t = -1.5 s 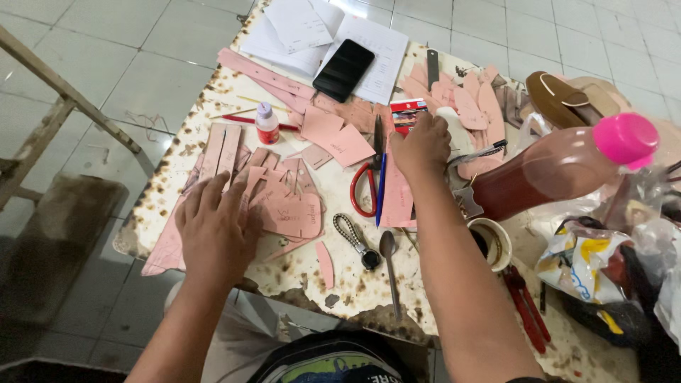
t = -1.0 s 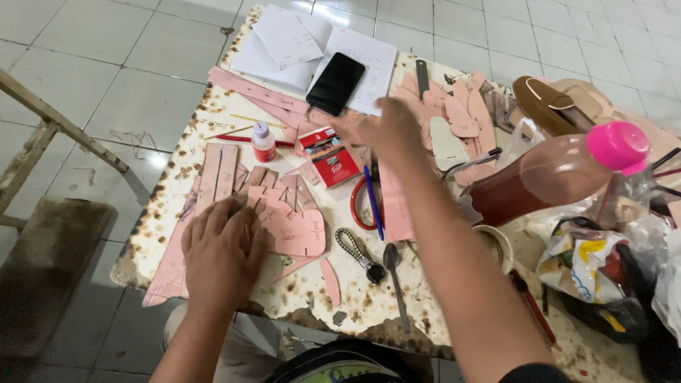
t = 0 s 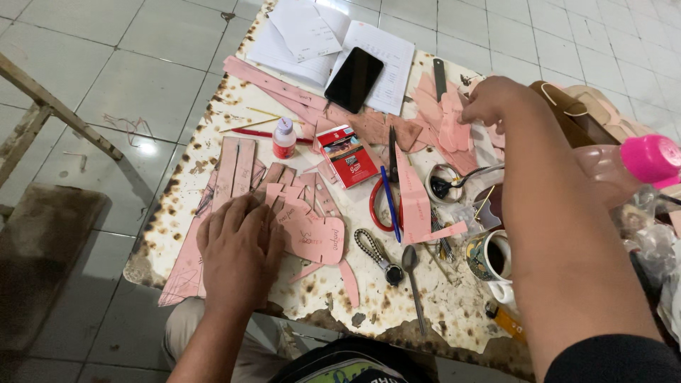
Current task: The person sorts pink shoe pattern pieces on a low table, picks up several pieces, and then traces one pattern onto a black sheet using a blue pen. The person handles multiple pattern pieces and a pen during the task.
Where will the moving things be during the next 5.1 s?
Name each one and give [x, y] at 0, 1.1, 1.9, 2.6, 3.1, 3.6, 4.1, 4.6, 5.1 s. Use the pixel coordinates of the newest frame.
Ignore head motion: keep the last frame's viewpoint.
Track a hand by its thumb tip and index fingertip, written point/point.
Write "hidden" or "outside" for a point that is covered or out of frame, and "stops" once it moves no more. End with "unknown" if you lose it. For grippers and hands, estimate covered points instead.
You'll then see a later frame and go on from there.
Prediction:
pink tongue-shaped pattern piece: hidden hidden hidden [392, 125] [301, 206] [323, 223] [399, 114] [389, 121] [386, 114]
left hand: [280, 228]/[266, 207] [278, 227]/[267, 209] [278, 225]/[267, 209] [279, 229]/[267, 205] [296, 251]/[270, 198] [293, 249]/[286, 220] [294, 246]/[282, 218] [290, 241]/[279, 219] [289, 238]/[278, 219]
right hand: [461, 122]/[472, 111] [448, 122]/[451, 88] [484, 104]/[481, 88] [418, 98]/[414, 95] [335, 197]/[332, 190] [344, 193]/[338, 187] [418, 87]/[412, 82] [451, 98]/[436, 90] [387, 130]/[408, 133]

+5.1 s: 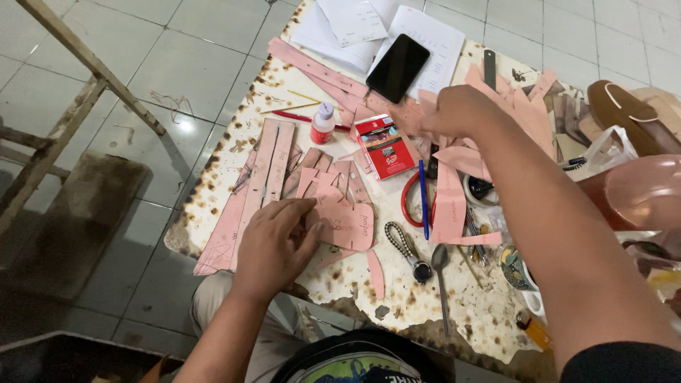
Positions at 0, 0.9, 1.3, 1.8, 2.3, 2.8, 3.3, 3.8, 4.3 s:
pink tongue-shaped pattern piece: [426, 106] [425, 101] [420, 122] stops
pink rounded pattern piece: hidden hidden hidden hidden hidden hidden [479, 110] [446, 78] [438, 114]
right hand: [427, 124]/[448, 128] [448, 108]/[443, 110] [480, 95]/[476, 85] [472, 132]/[475, 107] [542, 89]/[522, 76] [500, 132]/[487, 114] [498, 88]/[499, 76] [476, 74]/[484, 65] [482, 96]/[485, 79]

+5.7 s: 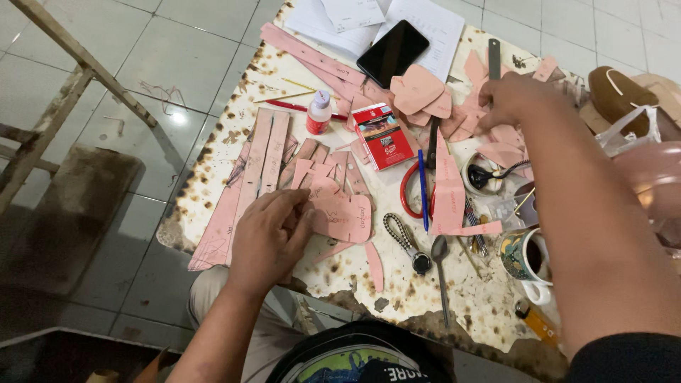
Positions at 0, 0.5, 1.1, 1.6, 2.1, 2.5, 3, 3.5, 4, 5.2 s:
notched pink pattern piece: [343, 215] [343, 215] [343, 215] [343, 215] [343, 215] [318, 197] [318, 199] [332, 199] [342, 197] [332, 21]
left hand: [310, 212]/[304, 195] [310, 212]/[304, 195] [312, 213]/[304, 194] [308, 212]/[303, 195] [286, 209]/[285, 192] [249, 207]/[255, 193] [273, 199]/[284, 195] [208, 169]/[224, 175] [223, 204]/[243, 202] [304, 21]/[300, 43]
right hand: [482, 137]/[484, 104] [493, 141]/[506, 112] [509, 112]/[502, 85] [472, 98]/[476, 78] [447, 232]/[441, 207] [333, 246]/[339, 185] [327, 244]/[341, 191] [336, 217]/[353, 193] [351, 220]/[351, 221] [282, 86]/[311, 105]

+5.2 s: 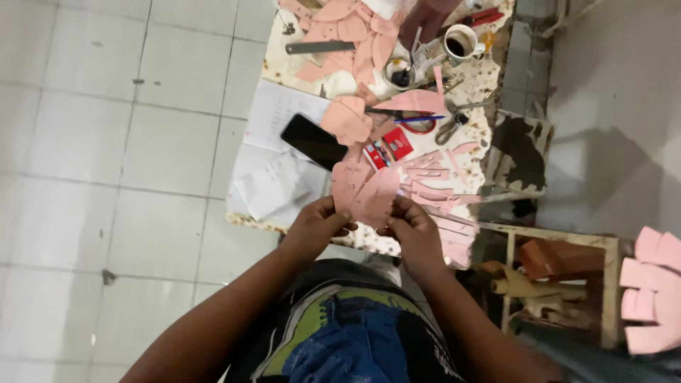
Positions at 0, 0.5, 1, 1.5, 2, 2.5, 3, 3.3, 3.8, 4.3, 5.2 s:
notched pink pattern piece: [365, 195] [350, 223] [323, 205] [274, 183] [279, 172] [282, 73] [283, 75] [292, 102] [302, 155] [306, 148] [319, 39]
pink rounded pattern piece: [350, 109] [350, 109] [350, 109] [350, 109] [350, 109] [350, 109] [350, 109] [350, 109] [350, 109] [348, 113] [343, 121]
pink rounded pattern piece: [346, 123] [346, 123] [346, 123] [346, 123] [346, 123] [346, 123] [346, 123] [346, 123] [346, 123] [351, 131] [307, 69]
pink tapered pattern piece: hidden hidden hidden hidden hidden hidden hidden outside [336, 8] [345, 11] [345, 11]
left hand: [347, 214]/[353, 214] [335, 245]/[338, 246] [295, 206]/[302, 196] [258, 136]/[261, 134] [295, 64]/[296, 55] [325, 58]/[338, 49] [352, 49]/[363, 49] [372, 30]/[373, 36] [317, 52]/[328, 56] [328, 126]/[365, 123] [312, 71]/[315, 86]
right hand: [391, 220]/[391, 200] [363, 236]/[358, 229] [352, 220]/[353, 214] [309, 219]/[320, 215] [307, 224]/[315, 221] [285, 156]/[297, 160] [279, 162]/[288, 166] [282, 188]/[292, 193] [283, 220]/[289, 231] [281, 205]/[288, 223] [312, 122]/[350, 135]

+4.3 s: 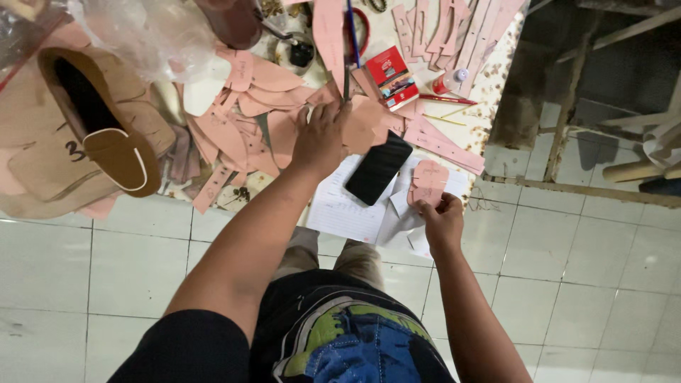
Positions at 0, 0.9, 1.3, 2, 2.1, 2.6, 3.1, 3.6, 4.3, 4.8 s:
red cigarette pack: [393, 79] [393, 79] [393, 79] [393, 79] [393, 79] [393, 79] [393, 79] [393, 79] [393, 78] [374, 52]
pink tongue-shaped pattern piece: hidden hidden hidden [353, 125] [352, 126] [358, 121] [363, 163] [338, 200] [326, 109] [326, 109]
pink rounded pattern piece: [344, 126] [353, 133] [354, 128] [293, 152] [289, 155] [291, 164] [326, 147] [335, 175] [322, 86] [322, 86]
pink rounded pattern piece: [363, 124] [291, 173] [300, 169] [300, 177] [295, 181] [295, 189] [321, 177] [326, 188] [326, 63] [326, 63]
left hand: [346, 150]/[348, 106] [289, 167]/[304, 164] [284, 172]/[292, 170] [295, 179]/[297, 179] [289, 183]/[291, 184] [285, 186]/[294, 186] [314, 175]/[322, 173] [323, 200]/[326, 193] [290, 190]/[287, 160] [286, 192]/[287, 161]
right hand: [422, 202]/[437, 196] [342, 168]/[365, 125] [372, 142]/[373, 123] [352, 162]/[365, 141] [342, 157]/[363, 119] [360, 146]/[358, 140] [396, 174]/[389, 174] [352, 207]/[346, 194] [397, 128]/[413, 100] [419, 142]/[418, 126]

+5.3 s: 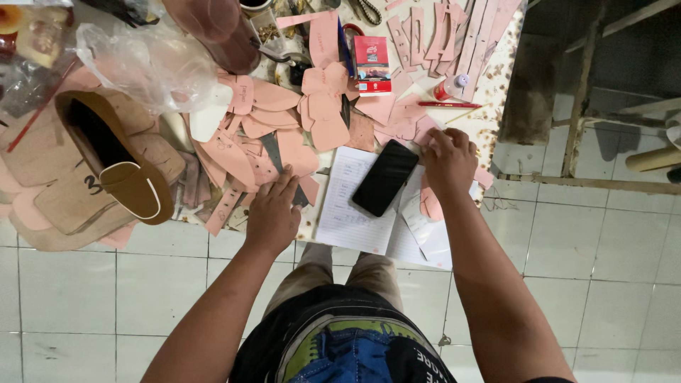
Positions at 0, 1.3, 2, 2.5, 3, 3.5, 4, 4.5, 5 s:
pink tapered pattern piece: [297, 152] [282, 189] [295, 163] [302, 129] [303, 132] [329, 176] [325, 189] [321, 197] [305, 180]
U-shaped pink pattern piece: hidden [254, 161] [261, 156] [237, 135] [238, 135] [278, 177] [259, 183] [307, 152] [297, 149]
left hand: [296, 209]/[293, 178] [264, 186]/[264, 192] [244, 181]/[250, 180] [183, 177]/[196, 175] [170, 181]/[179, 177] [265, 224]/[249, 210] [235, 182]/[234, 181] [298, 209]/[296, 207] [243, 126]/[230, 97]
right hand: [427, 150]/[432, 134] [307, 199]/[320, 179] [325, 165]/[325, 166] [342, 126]/[334, 129] [347, 133]/[346, 138] [356, 174]/[354, 176] [350, 189]/[353, 186] [347, 199]/[348, 196] [341, 188]/[344, 163]

